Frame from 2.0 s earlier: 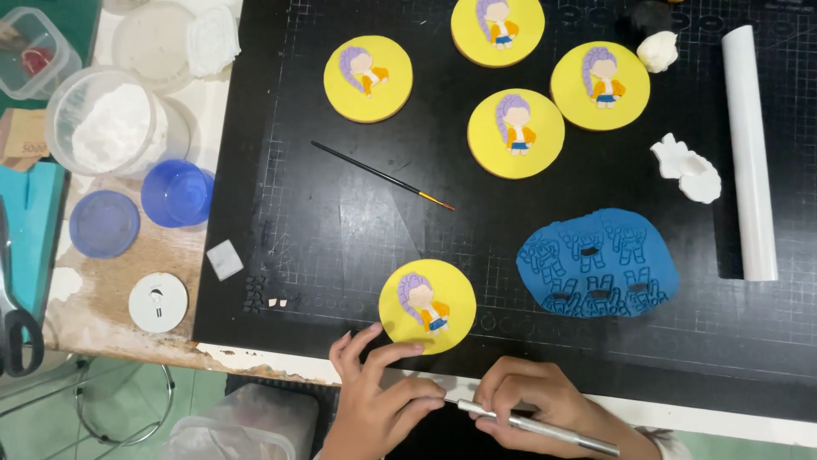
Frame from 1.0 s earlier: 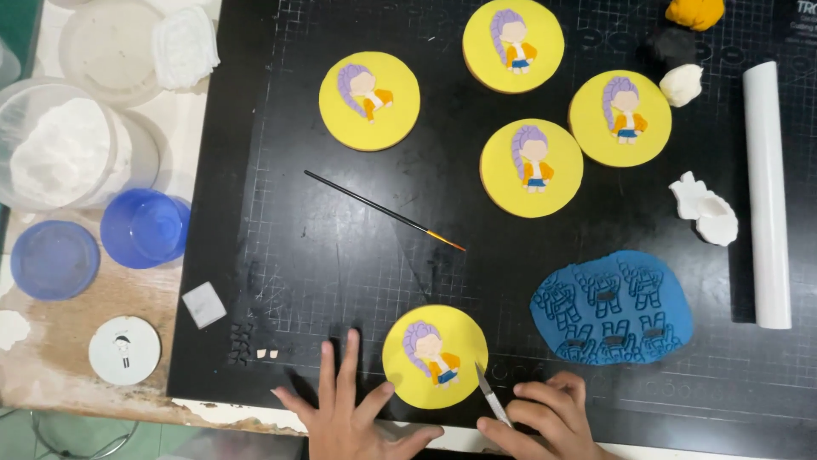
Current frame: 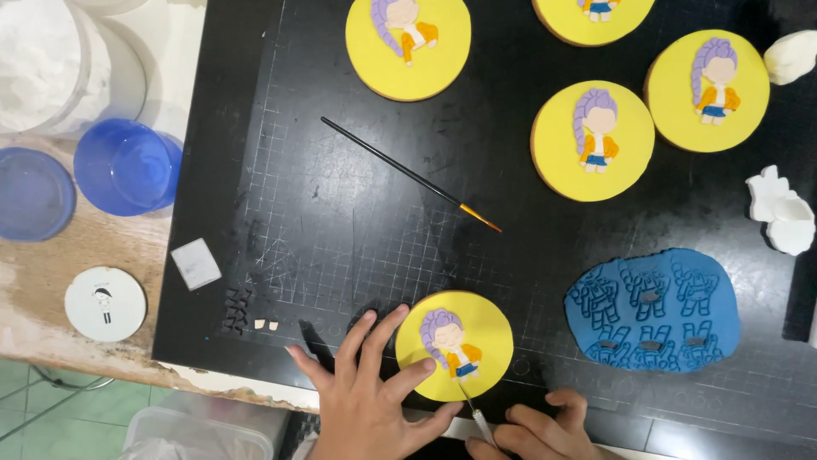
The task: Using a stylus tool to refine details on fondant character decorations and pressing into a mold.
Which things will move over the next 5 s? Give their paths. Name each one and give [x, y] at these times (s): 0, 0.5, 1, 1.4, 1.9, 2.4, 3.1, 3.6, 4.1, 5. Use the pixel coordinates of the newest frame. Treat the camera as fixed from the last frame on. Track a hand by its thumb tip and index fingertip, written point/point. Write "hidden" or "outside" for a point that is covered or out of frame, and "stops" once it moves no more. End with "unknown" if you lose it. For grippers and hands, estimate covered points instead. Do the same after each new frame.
silver craft knife: [485, 429] [499, 430] [496, 431] [502, 430] [502, 426] [507, 437] [499, 444] [503, 434] stops
left hand: [455, 408]/[431, 372] [456, 408]/[430, 375] [456, 410]/[430, 374] [456, 410]/[429, 377] outside/[444, 429] [455, 452]/[445, 407] [454, 456]/[448, 392] [460, 451]/[454, 391] outside/[449, 404] [462, 456]/[454, 391]
right hand: [487, 435]/[477, 446] [492, 445]/[487, 446] [492, 444]/[485, 448] [493, 445]/[487, 449] [494, 439]/[483, 444] [510, 458]/outside outside outside/[492, 458] [488, 458]/outside outside

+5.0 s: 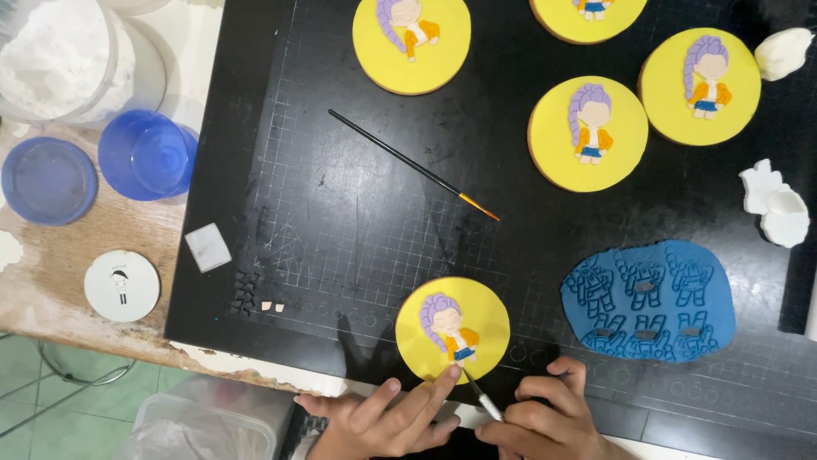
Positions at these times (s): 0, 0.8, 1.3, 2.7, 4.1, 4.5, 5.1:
silver craft knife: [494, 411] [515, 408] [517, 408] [509, 418] [515, 415] [554, 457] [493, 383]
left hand: [458, 428]/[452, 367] [462, 417]/[458, 367] [460, 413]/[461, 371] [426, 382]/[420, 361] [451, 401]/[446, 367] [428, 402]/[422, 371] [446, 395]/[450, 361]
right hand: [491, 432]/[482, 436] [511, 422]/[495, 414] [515, 419]/[494, 410] [479, 411]/[485, 394] [480, 412]/[485, 387] [524, 442]/[502, 410] [495, 390]/[485, 406]

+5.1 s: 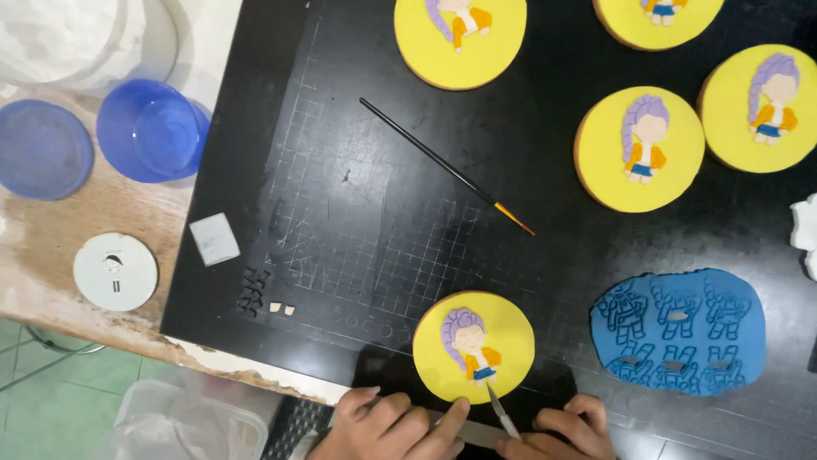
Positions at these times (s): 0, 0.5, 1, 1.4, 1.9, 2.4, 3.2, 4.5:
silver craft knife: [507, 423] [503, 432] [506, 443] [505, 434] [513, 446] [502, 434] [497, 441] [506, 439]
right hand: [509, 433]/[496, 446] [496, 439]/[487, 450] [494, 439]/[490, 459] [497, 437]/[487, 449] [506, 445]/[493, 459] [505, 445]/[489, 452] outside/[487, 455] [511, 459]/[496, 458]

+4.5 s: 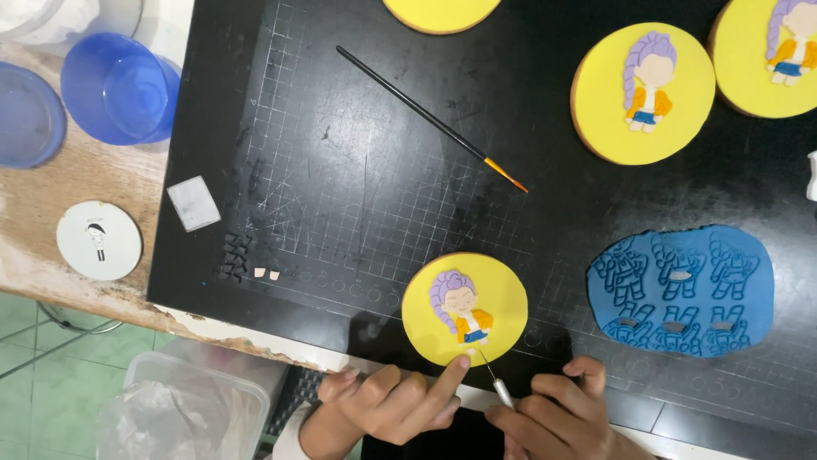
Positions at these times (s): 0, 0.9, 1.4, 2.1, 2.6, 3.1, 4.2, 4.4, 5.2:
silver craft knife: [506, 397] [529, 408] [516, 401] [510, 411] [510, 410] [516, 403] [521, 394] stops
right hand: [511, 416]/[496, 417] [518, 429]/[514, 426] [507, 422]/[504, 415] [498, 403]/[495, 400] [497, 400]/[494, 396] [501, 400]/[497, 399] [498, 399]/[504, 393] [498, 402]/[503, 395] [492, 401]/[497, 392]

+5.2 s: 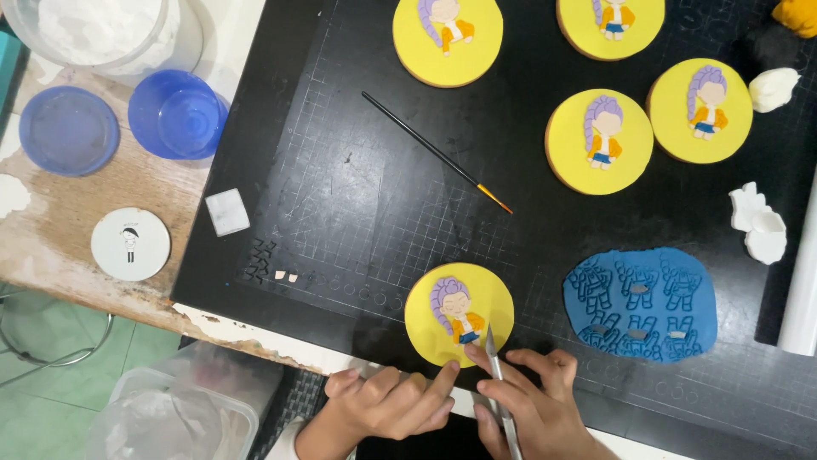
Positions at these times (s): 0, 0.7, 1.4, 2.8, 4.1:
silver craft knife: [503, 396] [505, 397] [569, 398] [575, 391] [509, 367]
left hand: [446, 402]/[454, 364] [449, 404]/[452, 365] [459, 423]/[462, 383] [455, 407]/[459, 372] [422, 344]/[413, 326]
right hand: [482, 404]/[487, 393] [480, 400]/[486, 387] [531, 383]/[555, 368] [550, 372]/[573, 369] [468, 365]/[494, 373]

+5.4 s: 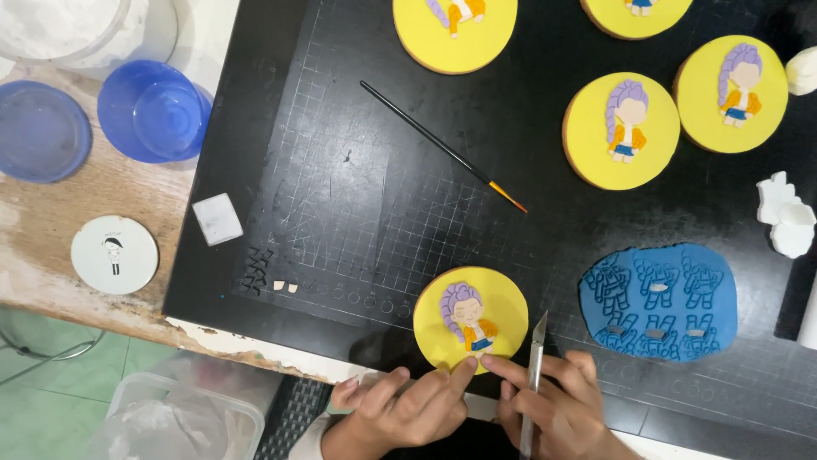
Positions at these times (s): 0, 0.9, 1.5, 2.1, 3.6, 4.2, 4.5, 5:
silver craft knife: [531, 390] [535, 399] [516, 397] [534, 390] outside outside outside outside
yellow round cookie with fondant girl: [471, 319] [471, 319] [471, 319] [473, 321] [547, 102] [587, 105] stops
yellow round cookie with fondant girl: [454, 18] [454, 18] [454, 18] [454, 18] [454, 18] [454, 18] outside outside
left hand: [437, 394]/[472, 364] [430, 400]/[466, 372] [430, 398]/[466, 368] [493, 398]/[453, 342] [528, 168]/[597, 40] [581, 28]/outside [578, 25]/outside outside
right hand: [509, 379]/[516, 403] [510, 390]/[523, 418] [499, 391]/[506, 400] [510, 385]/[519, 396] [813, 397]/outside [802, 382]/outside outside outside

